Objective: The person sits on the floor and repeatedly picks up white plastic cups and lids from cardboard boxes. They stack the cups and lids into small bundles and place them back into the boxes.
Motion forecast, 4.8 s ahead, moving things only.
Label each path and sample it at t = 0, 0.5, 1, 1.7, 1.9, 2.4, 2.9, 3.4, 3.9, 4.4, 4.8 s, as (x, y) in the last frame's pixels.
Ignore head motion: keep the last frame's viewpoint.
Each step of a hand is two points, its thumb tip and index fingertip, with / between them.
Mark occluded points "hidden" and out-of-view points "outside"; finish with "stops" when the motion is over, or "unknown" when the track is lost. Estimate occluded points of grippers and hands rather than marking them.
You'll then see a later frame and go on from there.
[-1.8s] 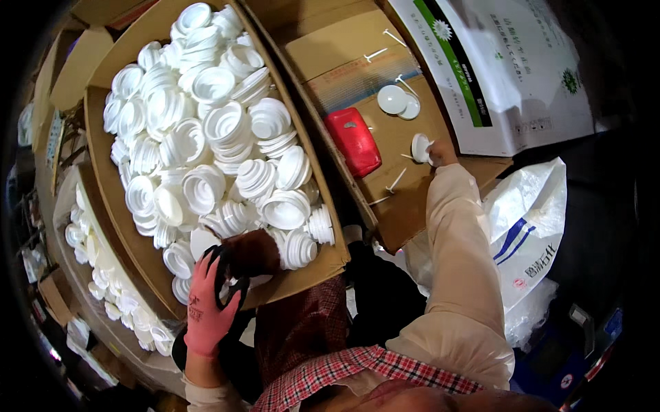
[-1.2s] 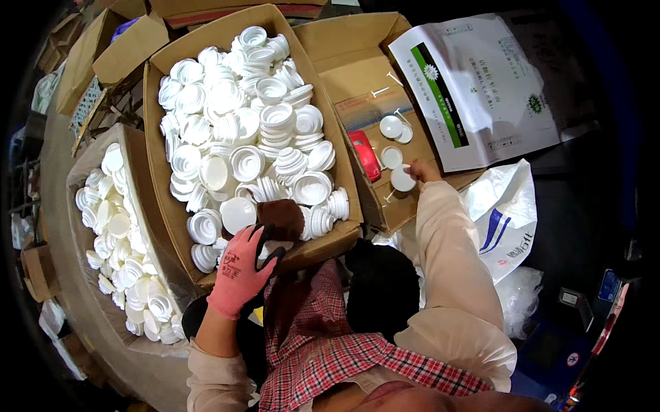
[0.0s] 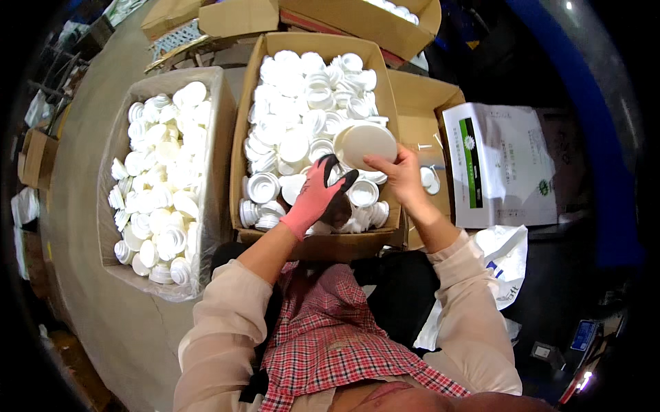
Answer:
brown wiping cloth: (335, 209) (335, 209) (335, 209) (335, 209) (335, 209) (335, 209) (335, 209) (315, 207) (344, 178) (335, 196) (356, 173)
flat white plastic lid: (368, 147) (347, 160) (342, 181) stops
flat white plastic lid: (353, 143) (354, 158) (355, 170) stops
flat white plastic lid: (425, 177) (425, 177) (425, 177) (422, 183) (423, 185) (415, 147) (309, 143) (299, 189) (295, 179) (301, 184) (304, 177)
flat white plastic lid: (433, 185) (433, 185) (433, 185) (426, 191) (424, 192) (418, 159) (315, 165) hidden hidden hidden hidden
left hand: (345, 180)/(335, 158) (312, 163)/(318, 154) (335, 188)/(333, 176) (302, 206)/(306, 188) (313, 208)/(316, 189) (314, 203)/(313, 188) (310, 161)/(310, 150) (288, 160)/(289, 155) (293, 164)/(300, 141) (301, 174)/(315, 163) (279, 159)/(311, 151)
right hand: (368, 159)/(369, 145) (361, 149)/(372, 140) (499, 255)/(508, 249) (418, 179)/(439, 183) (417, 185)/(436, 189) (416, 156)/(420, 137) (320, 150)/(311, 152) (328, 211)/(335, 201) (347, 163)/(357, 135) (329, 173)/(326, 168) (364, 142)/(356, 144)

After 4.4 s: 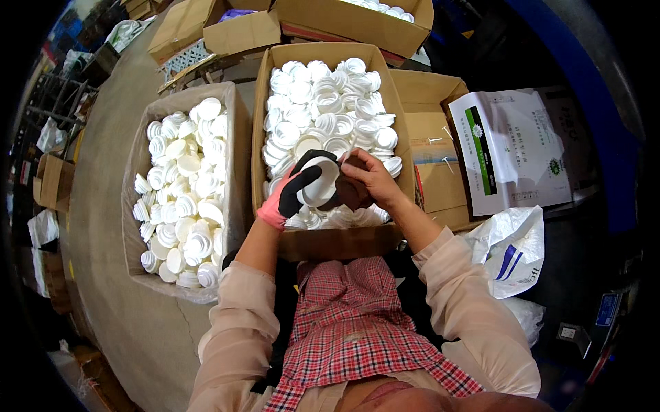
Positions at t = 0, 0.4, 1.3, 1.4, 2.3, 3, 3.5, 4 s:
brown wiping cloth: (351, 188) (368, 167) (449, 220) (491, 243) (336, 175) (357, 189) (359, 206) (352, 194)
flat white plastic lid: (357, 177) (357, 177) (357, 177) (357, 177) (357, 177) (357, 177) (357, 177) (330, 165)
small white plastic stick: hidden (362, 150) (477, 168) (517, 206) hidden hidden hidden hidden
left hand: (317, 170)/(329, 159) (296, 158)/(325, 148) (319, 163)/(342, 156) (317, 162)/(339, 152) (324, 168)/(323, 149) (335, 176)/(330, 154) (309, 114)/(306, 113) (335, 163)/(340, 145)
right hand: (343, 168)/(340, 164) (373, 137)/(366, 140) (469, 187)/(456, 186) (511, 220)/(504, 209) (340, 171)/(330, 156) (358, 158)/(349, 150) (357, 202)/(355, 198) (348, 181)/(347, 165)

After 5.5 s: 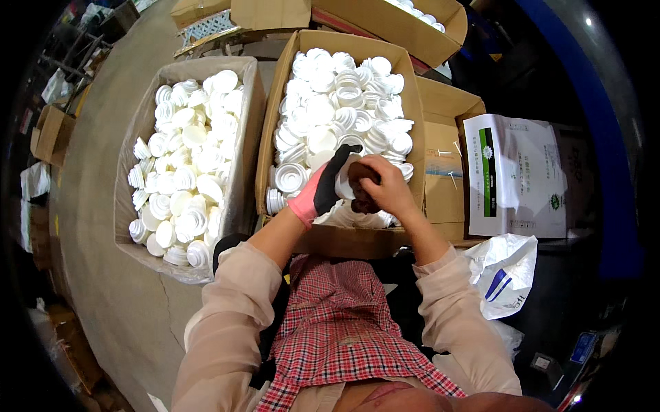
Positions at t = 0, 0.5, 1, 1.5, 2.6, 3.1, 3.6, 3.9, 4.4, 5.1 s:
brown wiping cloth: (363, 187) (371, 177) (350, 202) (391, 185) (390, 198) (404, 197) (359, 197) (343, 208) (384, 190) (407, 172)
flat white plastic lid: (349, 177) (348, 176) (337, 168) (325, 142) (325, 142) hidden hidden hidden hidden hidden
flat white plastic lid: hidden hidden hidden hidden (362, 169) hidden hidden hidden (342, 187) (337, 152)
left hand: (351, 168)/(358, 154) (344, 161)/(360, 152) (346, 177)/(346, 157) (348, 178)/(338, 147) (356, 158)/(361, 151) (329, 169)/(328, 153) (338, 177)/(338, 156) (334, 157)/(358, 157) (347, 170)/(349, 168) (339, 143)/(335, 138)
right hand: (366, 179)/(363, 162) (366, 166)/(369, 154) (347, 203)/(347, 189) (392, 184)/(390, 171) (384, 183)/(387, 172) (399, 183)/(400, 171) (366, 172)/(360, 158) (343, 195)/(337, 180) (379, 174)/(376, 168) (393, 164)/(392, 153)

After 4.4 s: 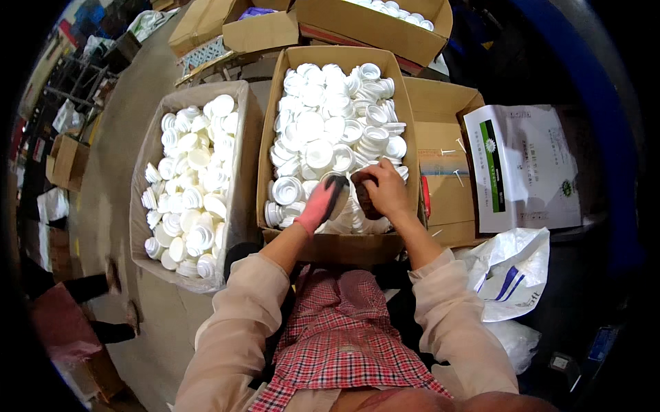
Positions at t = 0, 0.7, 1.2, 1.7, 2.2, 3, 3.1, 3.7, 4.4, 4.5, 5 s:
brown wiping cloth: (366, 196) (384, 175) (330, 194) (376, 174) (375, 180) stops
flat white plastic lid: (336, 196) (331, 162) (334, 170) (296, 160) (296, 147) (318, 166) (318, 166) (321, 170) (350, 170) (352, 171) (196, 157)
white ribbed plastic cup: hidden hidden hidden hidden (359, 135) (333, 164) (331, 163) (320, 170) (353, 167) (355, 168) (196, 157)
left hand: (337, 179)/(340, 177) (329, 154)/(326, 149) (303, 145)/(338, 153) (257, 143)/(289, 134) (274, 131)/(307, 125) (334, 175)/(326, 144) (335, 174)/(326, 143) (338, 181)/(332, 146) (353, 185)/(341, 164) (353, 188)/(340, 171) (245, 159)/(257, 148)
right hand: (366, 180)/(363, 174) (374, 168)/(372, 158) (326, 199)/(320, 188) (379, 168)/(377, 156) (370, 150)/(376, 143) (343, 193)/(342, 149) (344, 193)/(343, 149) (343, 195)/(335, 154) (378, 141)/(374, 159) (377, 142)/(373, 160) (366, 201)/(373, 187)

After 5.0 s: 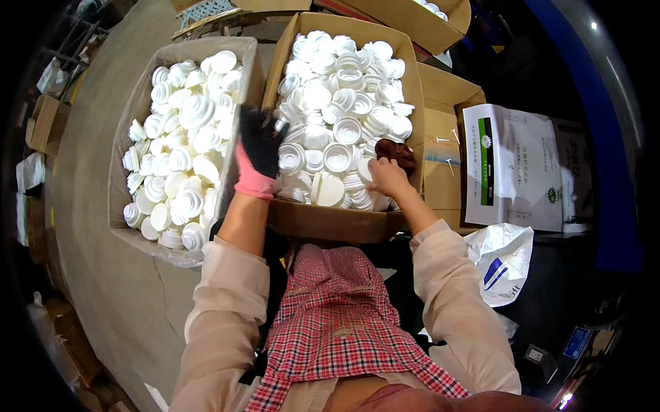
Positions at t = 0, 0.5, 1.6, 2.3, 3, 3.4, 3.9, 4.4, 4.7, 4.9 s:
flat white plastic lid: hidden (330, 134) (337, 132) (346, 139) (346, 139) (372, 147) (265, 98) hidden hidden hidden
flat white plastic lid: hidden hidden hidden hidden hidden hidden hidden (333, 140) (329, 128) (327, 127)
white ribbed plastic cup: (368, 170) (373, 182) (373, 139) (358, 139) (356, 140) (375, 144) (265, 98) hidden hidden hidden
left hand: (254, 118)/(267, 108) (325, 131)/(329, 119) (359, 161)/(341, 114) (355, 149)/(351, 117) (355, 148)/(355, 116) (376, 162)/(364, 134) (255, 116)/(270, 100) (349, 155)/(328, 117) (352, 141)/(330, 106) (349, 150)/(331, 108)
right hand: (369, 177)/(376, 164) (375, 185)/(380, 173) (383, 150)/(377, 120) (365, 168)/(368, 127) (365, 171)/(361, 131) (396, 121)/(384, 129) (370, 160)/(378, 154) (364, 150)/(363, 138) (352, 168)/(355, 143) (358, 161)/(364, 140)

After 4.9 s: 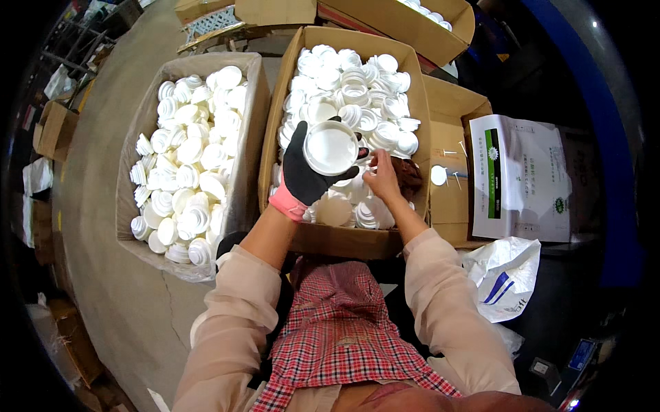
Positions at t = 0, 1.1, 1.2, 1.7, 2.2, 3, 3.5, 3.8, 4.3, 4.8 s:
flat white plastic lid: (331, 148) (333, 150) (338, 153) (345, 163) (349, 163) (371, 167) (308, 142) (308, 140) (248, 122) hidden
white ribbed plastic cup: hidden (383, 152) (383, 154) (362, 164) (358, 163) (373, 164) (308, 142) (308, 140) (248, 122) hidden
left hand: (353, 171)/(335, 128) (353, 182)/(335, 129) (353, 179)/(344, 130) (353, 174)/(350, 141) (328, 141)/(357, 137) (366, 180)/(351, 159) (308, 150)/(307, 136) (282, 134)/(310, 132) (228, 140)/(249, 118) (284, 137)/(294, 131)
right hand: (364, 178)/(370, 157) (383, 171)/(385, 135) (388, 163)/(390, 132) (360, 186)/(364, 146) (356, 178)/(367, 142) (395, 136)/(386, 153) (346, 154)/(342, 156) (344, 152)/(339, 146) (347, 169)/(354, 150) (355, 171)/(359, 162)

